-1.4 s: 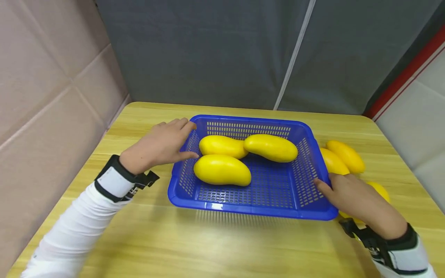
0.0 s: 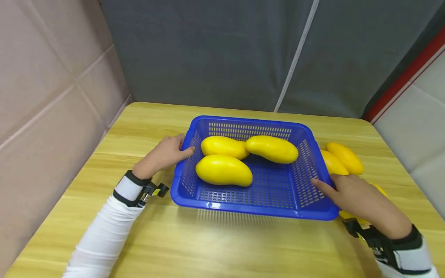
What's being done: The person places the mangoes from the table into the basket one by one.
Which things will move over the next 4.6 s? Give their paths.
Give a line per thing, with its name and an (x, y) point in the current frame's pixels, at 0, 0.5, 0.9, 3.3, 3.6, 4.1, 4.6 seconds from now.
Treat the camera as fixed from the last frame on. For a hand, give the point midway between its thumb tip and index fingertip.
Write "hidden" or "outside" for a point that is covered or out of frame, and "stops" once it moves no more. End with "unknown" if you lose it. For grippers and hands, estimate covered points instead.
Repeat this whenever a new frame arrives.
small orange-yellow mango: (346, 158) (346, 158) (346, 158) (344, 157) (349, 149) (349, 141) (323, 143)
right hand: (321, 188) (348, 174) (349, 173) (328, 164) (344, 147) (344, 138) (319, 143)

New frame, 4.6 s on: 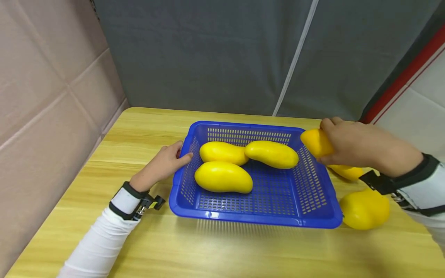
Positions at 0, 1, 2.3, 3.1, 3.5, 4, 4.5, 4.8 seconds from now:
small orange-yellow mango: (324, 148) (279, 168) (272, 180) (270, 182) (271, 179) (273, 179) stops
right hand: (320, 148) (278, 169) (269, 183) (268, 185) (269, 185) (270, 179) (284, 165) (297, 162)

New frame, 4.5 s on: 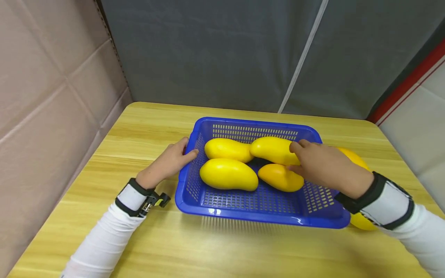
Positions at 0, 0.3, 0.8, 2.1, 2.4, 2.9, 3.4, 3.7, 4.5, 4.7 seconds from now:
large yellow mango: (364, 219) (364, 219) (364, 219) (364, 219) (373, 214) (377, 217) (396, 231) (401, 237) (412, 212) (406, 201)
right hand: (291, 163) (305, 160) (331, 166) (361, 198) (367, 204) (371, 209) (370, 212) (371, 218) (381, 196) (374, 186)

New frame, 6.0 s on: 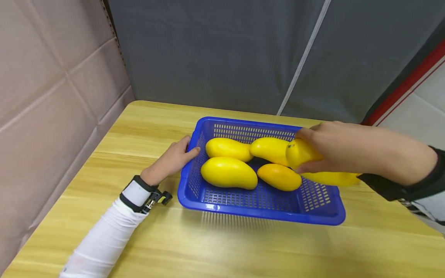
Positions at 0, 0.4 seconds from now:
large yellow mango: (321, 164) (293, 168)
right hand: (297, 161) (274, 170)

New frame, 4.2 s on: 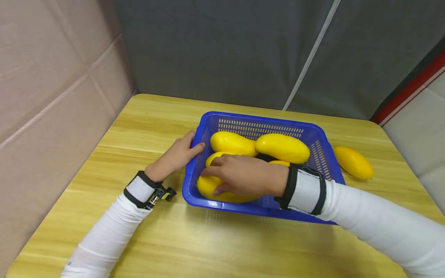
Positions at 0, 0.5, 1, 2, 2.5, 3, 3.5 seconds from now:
right hand: (207, 188) (208, 186) (205, 189) (208, 187) (212, 188) (203, 186) (210, 179)

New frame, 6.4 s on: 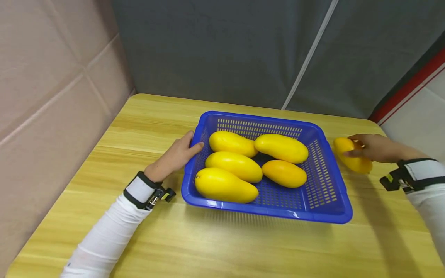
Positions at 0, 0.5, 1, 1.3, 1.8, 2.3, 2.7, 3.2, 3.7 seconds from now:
small orange-yellow mango: (353, 155) (358, 144) (348, 138) (335, 141) (315, 155) (299, 175) (288, 186) (283, 190) (280, 194)
right hand: (349, 147) (353, 133) (341, 130) (326, 134) (304, 151) (287, 173) (278, 184) (273, 188) (272, 194)

